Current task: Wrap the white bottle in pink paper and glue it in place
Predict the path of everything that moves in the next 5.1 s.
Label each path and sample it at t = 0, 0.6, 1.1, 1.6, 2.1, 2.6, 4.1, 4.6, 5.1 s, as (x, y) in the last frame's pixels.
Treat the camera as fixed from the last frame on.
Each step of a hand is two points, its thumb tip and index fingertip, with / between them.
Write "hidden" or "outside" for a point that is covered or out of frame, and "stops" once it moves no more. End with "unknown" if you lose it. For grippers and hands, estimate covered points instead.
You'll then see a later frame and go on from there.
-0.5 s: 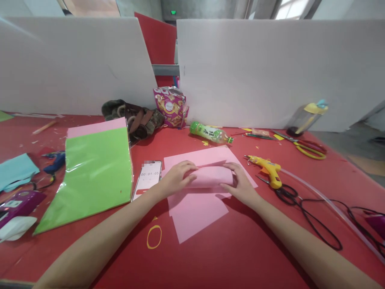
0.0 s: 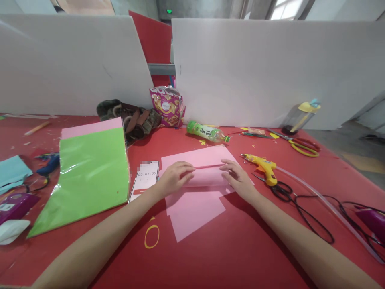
white bottle wrapped in pink paper: (206, 176) (206, 180) (190, 168) (200, 173) (191, 172) (209, 176) (210, 184) (209, 184) (209, 180)
left hand: (194, 174)/(196, 171) (195, 173)/(190, 177) (207, 180)/(201, 170) unknown
right hand: (223, 173)/(221, 171) (218, 183)/(213, 171) (208, 197)/(205, 185) (206, 194)/(207, 178) (205, 195)/(203, 173) (226, 179)/(218, 168) (225, 179)/(220, 175) (225, 177)/(221, 177) (228, 170)/(224, 170)

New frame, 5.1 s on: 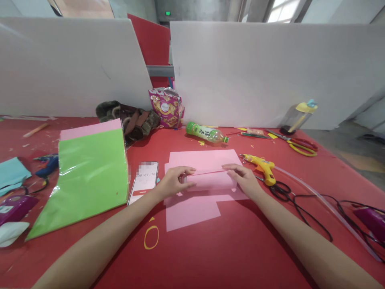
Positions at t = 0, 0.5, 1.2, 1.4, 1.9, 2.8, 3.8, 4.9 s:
left hand: (194, 182)/(191, 177) (197, 180)/(192, 177) (197, 180)/(190, 169) (195, 180)/(191, 170) (196, 176)/(191, 168) (200, 178)/(195, 172) (195, 175)/(201, 174) (197, 173)/(201, 174)
right hand: (227, 171)/(223, 170) (230, 167)/(226, 162) (228, 169)/(225, 160) (228, 170)/(228, 160) (227, 169)/(227, 160) (231, 170)/(228, 166) (230, 171)/(225, 170) unknown

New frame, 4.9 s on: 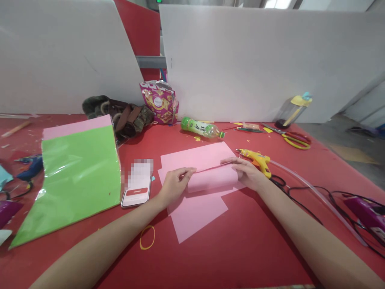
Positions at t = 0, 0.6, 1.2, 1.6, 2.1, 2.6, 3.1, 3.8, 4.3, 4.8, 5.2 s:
yellow hot glue gun: (257, 160) (257, 160) (257, 160) (257, 160) (257, 160) (258, 154) (267, 140) (225, 161) (214, 166) stops
left hand: (193, 170)/(197, 170) (195, 177)/(195, 173) (196, 178)/(197, 172) (195, 185)/(195, 175) (195, 183)/(194, 175) (195, 183)/(194, 175) stops

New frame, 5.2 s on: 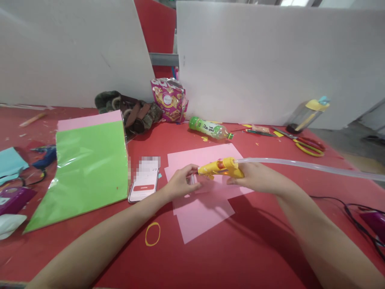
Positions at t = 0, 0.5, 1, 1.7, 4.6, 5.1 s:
white bottle wrapped in pink paper: (211, 183) (211, 183) (212, 182) (212, 183) (235, 178) (235, 178)
yellow hot glue gun: (224, 167) (226, 166) (226, 166) (228, 167) hidden (201, 135)
left hand: (199, 184)/(200, 172) (200, 185)/(201, 173) (200, 184)/(200, 173) (200, 184)/(201, 172) (228, 155)/(234, 147) (232, 154)/(240, 153)

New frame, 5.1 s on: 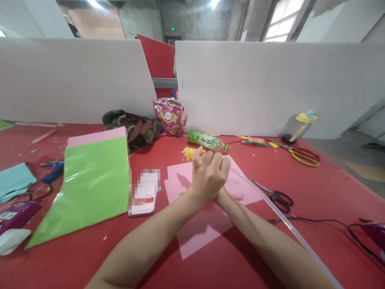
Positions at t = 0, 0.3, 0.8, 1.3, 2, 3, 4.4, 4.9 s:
white bottle wrapped in pink paper: (230, 189) (230, 189) (208, 195) (216, 196) (210, 196) stops
yellow hot glue gun: (192, 153) (198, 155) (205, 158) (251, 157) (243, 176) (243, 176) (243, 176) (240, 174)
left hand: (225, 167)/(233, 165) (215, 187)/(213, 190) (200, 193)/(201, 186) (202, 192)/(203, 186) (195, 193)/(196, 184) (191, 191)/(193, 191) (195, 200)/(191, 196) (195, 199)/(192, 192)

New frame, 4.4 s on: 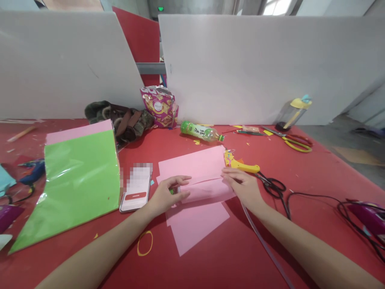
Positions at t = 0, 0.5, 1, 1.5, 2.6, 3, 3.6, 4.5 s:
white bottle wrapped in pink paper: (205, 189) (204, 187) (204, 187) (201, 187) (200, 187) (201, 187) (202, 183) (196, 188)
yellow hot glue gun: (238, 164) (234, 163) (231, 162) (223, 160) (211, 165) (226, 172) (245, 151) (240, 168)
left hand: (189, 192)/(185, 188) (189, 191)/(186, 184) (188, 190)/(186, 181) (188, 191)/(188, 180) (187, 189)/(189, 178) (187, 188)/(190, 178) (187, 188)/(186, 179) (180, 190)/(183, 172)
right hand: (226, 174)/(223, 175) (243, 168)/(237, 159) unknown

